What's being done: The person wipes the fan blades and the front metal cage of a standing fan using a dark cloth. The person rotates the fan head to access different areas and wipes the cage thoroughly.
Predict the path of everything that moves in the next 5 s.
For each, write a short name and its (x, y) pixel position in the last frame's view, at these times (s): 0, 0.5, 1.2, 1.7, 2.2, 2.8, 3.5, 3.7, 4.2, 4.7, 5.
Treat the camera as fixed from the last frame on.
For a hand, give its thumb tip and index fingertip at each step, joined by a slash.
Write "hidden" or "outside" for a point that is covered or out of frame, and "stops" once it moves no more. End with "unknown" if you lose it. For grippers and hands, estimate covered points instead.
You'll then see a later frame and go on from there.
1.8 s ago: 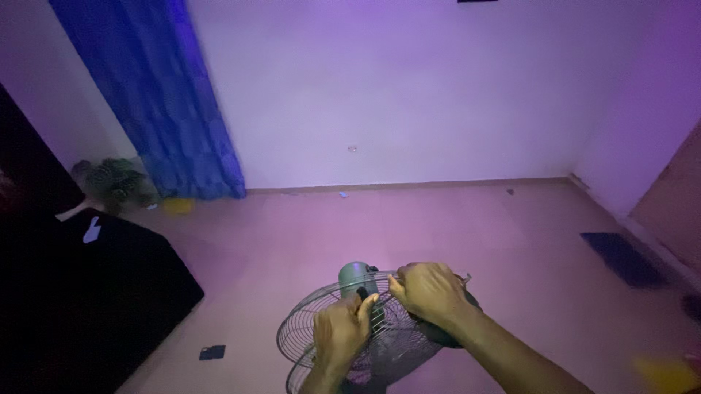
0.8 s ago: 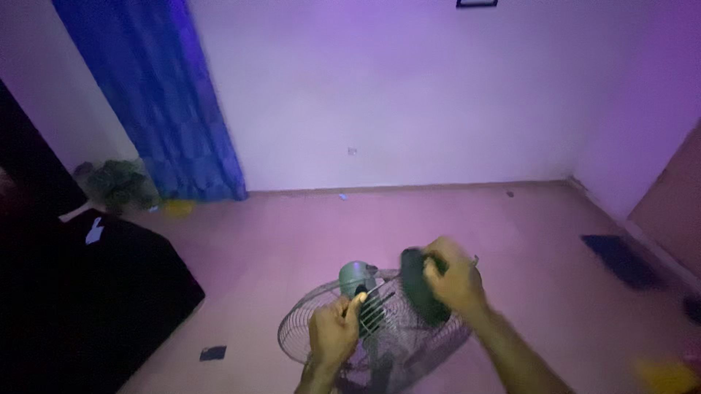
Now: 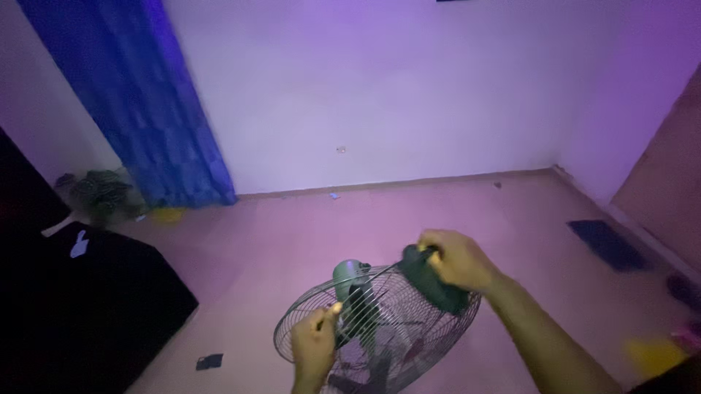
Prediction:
dark cloth: (429, 280) (397, 305) (368, 301) (400, 246) (376, 270) (380, 282) (357, 308) (357, 317) (360, 312) (351, 335) (376, 301)
front wire fan cage with red badge: (402, 328) (427, 307) (426, 310) (410, 306) (397, 301) (395, 314) (404, 328) stops
left hand: (335, 310)/(333, 329) (366, 311)/(352, 301) (342, 293)/(343, 316) (318, 279)/(323, 300) (294, 294)/(303, 314) (334, 283)/(310, 295) (339, 278)/(317, 300) (338, 278)/(316, 299) (340, 281)/(318, 302) stops
right hand: (433, 260)/(425, 251) (399, 278)/(391, 267) (380, 295)/(375, 275) (411, 236)/(408, 219) (373, 256)/(376, 232) (380, 273)/(378, 250) (354, 292)/(356, 282) (355, 295)/(355, 292) (359, 288)/(364, 285) (350, 310)/(354, 304) (380, 274)/(382, 276)

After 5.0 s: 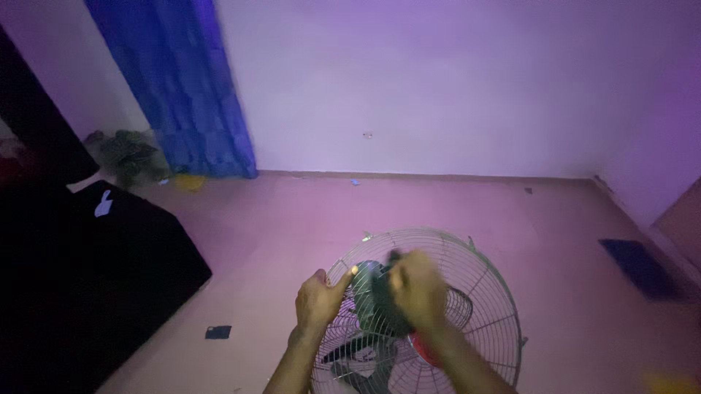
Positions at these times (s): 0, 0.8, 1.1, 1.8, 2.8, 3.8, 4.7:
dark cloth: (389, 298) (382, 267) (379, 273) (504, 309) (494, 266) (473, 279) (423, 281)
front wire fan cage with red badge: (416, 329) (413, 327) (414, 326) (413, 337) (404, 306) (399, 334) (401, 340)
left hand: (354, 272)/(329, 293) (353, 276)/(329, 289) (354, 275)/(333, 289) (360, 278)/(332, 294) (310, 276)/(300, 297) (372, 288)/(337, 277) (376, 291)/(342, 280)
right hand: (396, 270)/(398, 272) (361, 248)/(371, 245) (360, 246)/(368, 247) (515, 286)/(521, 280) (494, 249)/(487, 247) (471, 256)/(466, 255) (414, 256)/(413, 250)

